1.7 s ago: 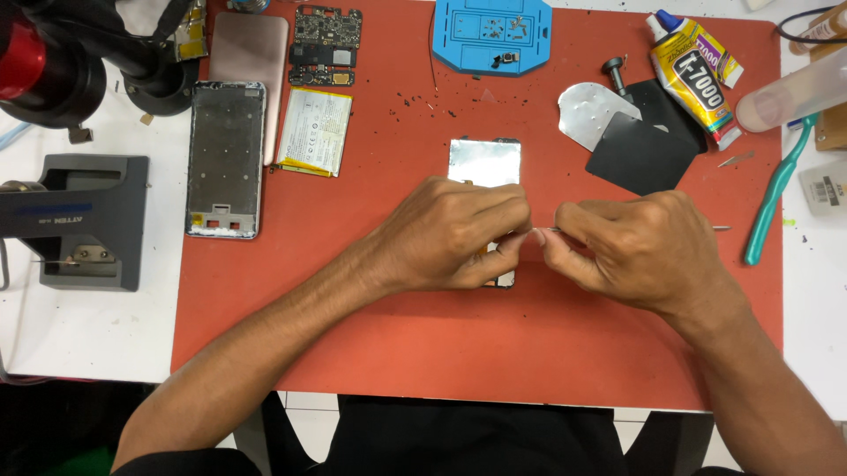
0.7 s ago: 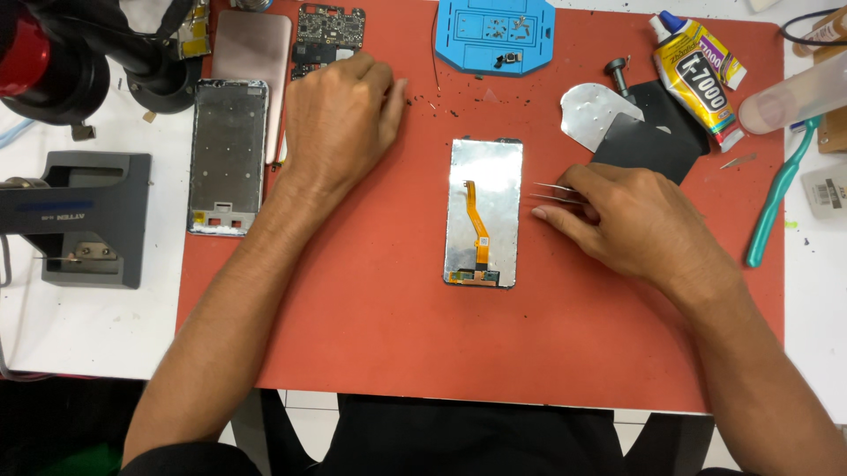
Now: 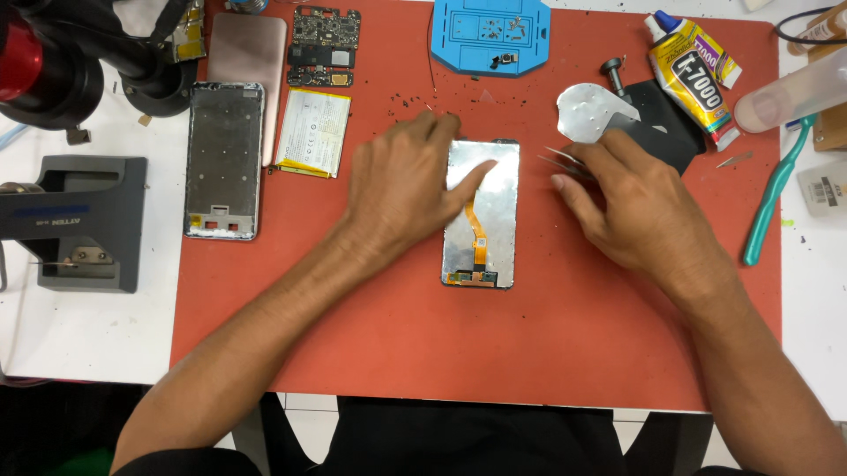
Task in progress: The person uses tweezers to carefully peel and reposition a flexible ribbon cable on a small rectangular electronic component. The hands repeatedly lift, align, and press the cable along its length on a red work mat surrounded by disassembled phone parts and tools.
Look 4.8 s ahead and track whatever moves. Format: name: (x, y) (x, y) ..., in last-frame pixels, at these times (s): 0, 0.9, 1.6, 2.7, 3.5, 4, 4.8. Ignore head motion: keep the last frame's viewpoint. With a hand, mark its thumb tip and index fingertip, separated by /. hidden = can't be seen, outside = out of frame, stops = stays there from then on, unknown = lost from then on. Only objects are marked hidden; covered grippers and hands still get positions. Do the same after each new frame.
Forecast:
metal tweezers: (611, 189) (630, 209) (608, 225) (590, 217) (611, 242) (619, 250) (608, 253)
left hand: (494, 161)/(442, 148) (456, 249)/(541, 169) (478, 247)/(509, 217) (471, 238)/(505, 218) (473, 217)/(531, 235) (465, 216)/(535, 237) (485, 224)/(533, 240)
right hand: (560, 181)/(570, 157) (566, 207)/(568, 190) (553, 255)/(537, 223) (536, 234)/(523, 201) (574, 250)/(581, 252) (577, 252)/(587, 255) (563, 256)/(568, 255)

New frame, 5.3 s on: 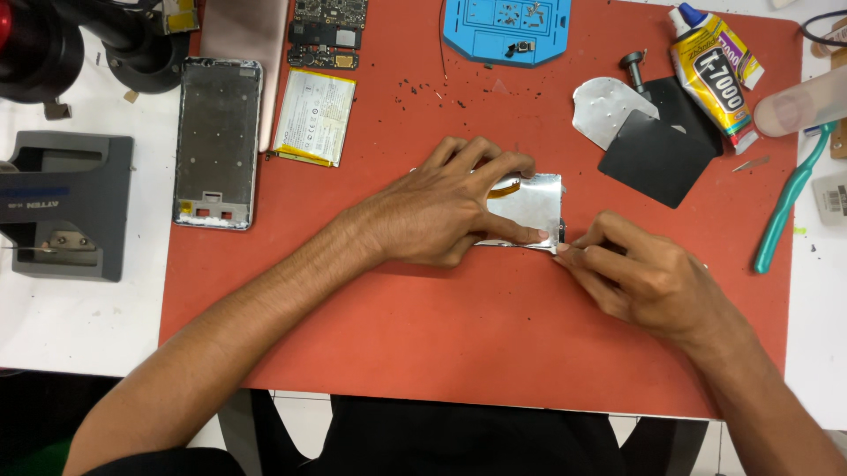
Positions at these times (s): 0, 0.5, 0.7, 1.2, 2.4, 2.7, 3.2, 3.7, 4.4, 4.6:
silver phone display panel with orange ribbon cable: (487, 209) (486, 209) (486, 209) (484, 211) (483, 213) (481, 213) (484, 211) (474, 208) (460, 218) (460, 219)
metal tweezers: (615, 255) (604, 257) (609, 257) (570, 259) (505, 256) (508, 258) (619, 205) (614, 212) (593, 244) (600, 235)
left hand: (494, 225)/(543, 241) (503, 232)/(525, 233) (487, 226)/(519, 235) (484, 230)/(516, 228) (475, 232)/(494, 231) (473, 233)/(497, 229) (482, 235)/(522, 216) (456, 242)/(515, 224) (466, 278)/(519, 236) (456, 286)/(519, 226)
right hand: (566, 256)/(587, 271) (558, 256)/(568, 264) (560, 254)/(575, 269) (527, 251)/(548, 271) (462, 249)/(480, 264) (461, 253)/(475, 263) (578, 179)/(571, 175) (571, 228)/(562, 215) (543, 272)/(543, 267) (552, 258)/(548, 252)

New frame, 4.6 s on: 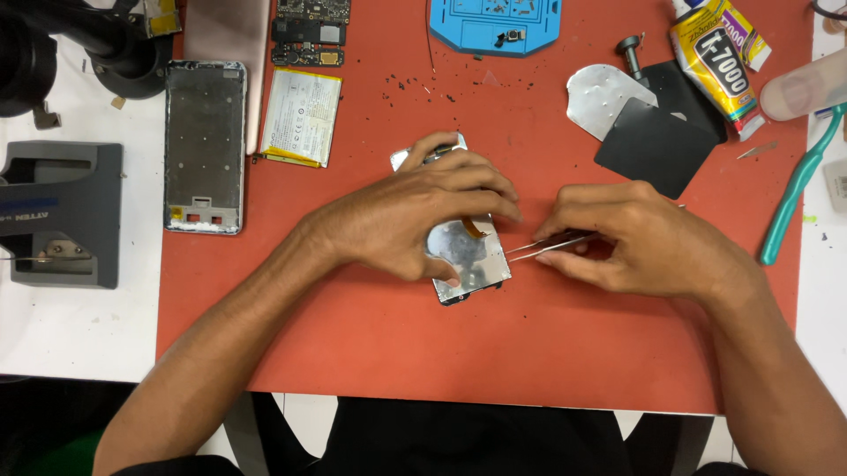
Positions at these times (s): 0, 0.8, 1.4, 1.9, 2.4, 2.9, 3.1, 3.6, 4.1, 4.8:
silver phone display panel with orange ribbon cable: (451, 218) (455, 223) (459, 226) (453, 246) (453, 249) (450, 250) (448, 249) (443, 247) (447, 247) (490, 220)
metal tweezers: (596, 233) (582, 227) (572, 230) (574, 221) (569, 222) (571, 220) (580, 231) (567, 238) (562, 230) (591, 218)
left hand: (449, 287)/(510, 225) (439, 292)/(448, 145) (448, 300)/(470, 144) (437, 300)/(494, 162) (464, 275)/(495, 171) (471, 322)/(487, 169) (458, 311)/(483, 171) (428, 331)/(507, 182) (421, 288)/(473, 200) (458, 256)/(475, 230)
right hand: (546, 257)/(543, 250) (521, 222)/(515, 213) (510, 221)/(496, 192) (483, 240)/(496, 174) (484, 246)/(495, 182) (506, 243)/(509, 198) (512, 258)/(508, 237) (490, 271)/(495, 246) (479, 269)/(473, 200) (530, 239)/(539, 207)

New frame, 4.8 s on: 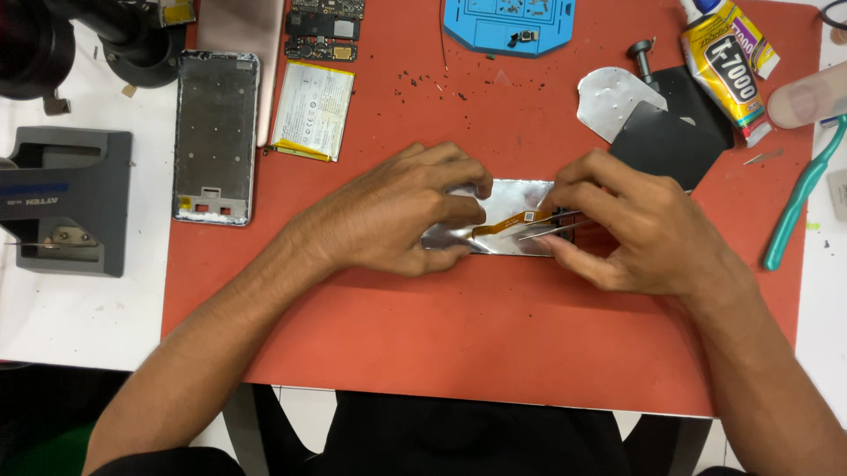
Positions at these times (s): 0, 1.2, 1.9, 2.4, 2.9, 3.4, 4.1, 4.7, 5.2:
metal tweezers: (600, 217) (560, 267) (545, 269) (576, 280) (580, 279) (579, 278) (559, 269) stops
left hand: (465, 252)/(482, 226) (473, 238)/(468, 236) (456, 262)/(469, 246) (476, 244)/(456, 243) (458, 263)/(481, 255) (457, 263)/(431, 256) (459, 252)/(443, 252) (455, 256)/(442, 258) (458, 258)/(444, 260)
right hand: (537, 237)/(548, 204) (503, 258)/(527, 262) (498, 260)/(524, 270) (516, 274)/(532, 257) (521, 271)/(539, 258) (520, 272)/(532, 256) (507, 260)/(521, 261) (509, 258)/(518, 265) (509, 257)/(525, 266)

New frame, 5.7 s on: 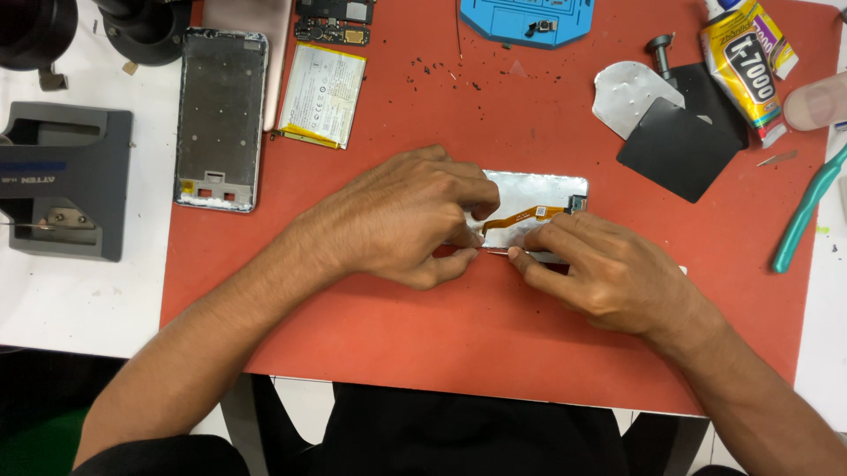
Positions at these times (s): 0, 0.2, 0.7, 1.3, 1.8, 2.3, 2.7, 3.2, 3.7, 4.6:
metal tweezers: (584, 260) (581, 262) (583, 258) (581, 253) (577, 254) (577, 251) (576, 251) (578, 252) (579, 252) (566, 279)
left hand: (469, 252)/(456, 253) (469, 252)/(457, 253) (468, 252)/(456, 255) (468, 250)/(460, 253) (469, 247)/(452, 251) (468, 248)/(452, 252) (468, 246)/(449, 252) (467, 245)/(448, 251) (476, 235)/(486, 228) (477, 245)/(487, 227)
right hand: (523, 253)/(536, 262) (522, 248)/(528, 258) (530, 242)/(510, 245) (521, 251)/(523, 252) (520, 253)/(515, 249) (532, 251)/(512, 245) (524, 254)/(518, 249) (537, 245)/(516, 241) (528, 255)/(532, 261) (521, 301)/(525, 302)

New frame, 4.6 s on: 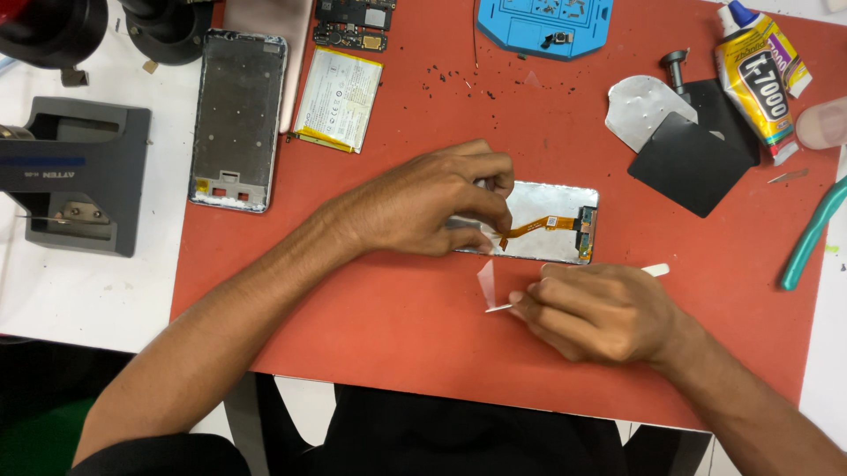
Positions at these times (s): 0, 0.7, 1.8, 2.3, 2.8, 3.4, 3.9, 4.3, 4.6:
metal tweezers: (578, 290) (621, 178) (612, 274) (566, 287) (561, 283) (589, 274) (574, 279) stops
small clear plastic film: (487, 283) (549, 125) (534, 79) stops
left hand: (489, 252)/(500, 235) (483, 260)/(509, 236) (468, 250)/(504, 240) (477, 240)/(502, 236) stops
right hand: (533, 311)/(536, 312) (559, 154)/(570, 163) (562, 242)/(546, 226) (516, 272)/(514, 264) (526, 271)/(508, 262) (541, 262)/(542, 271) (549, 268)/(522, 257) (542, 269)/(517, 257) (544, 268)/(515, 259)

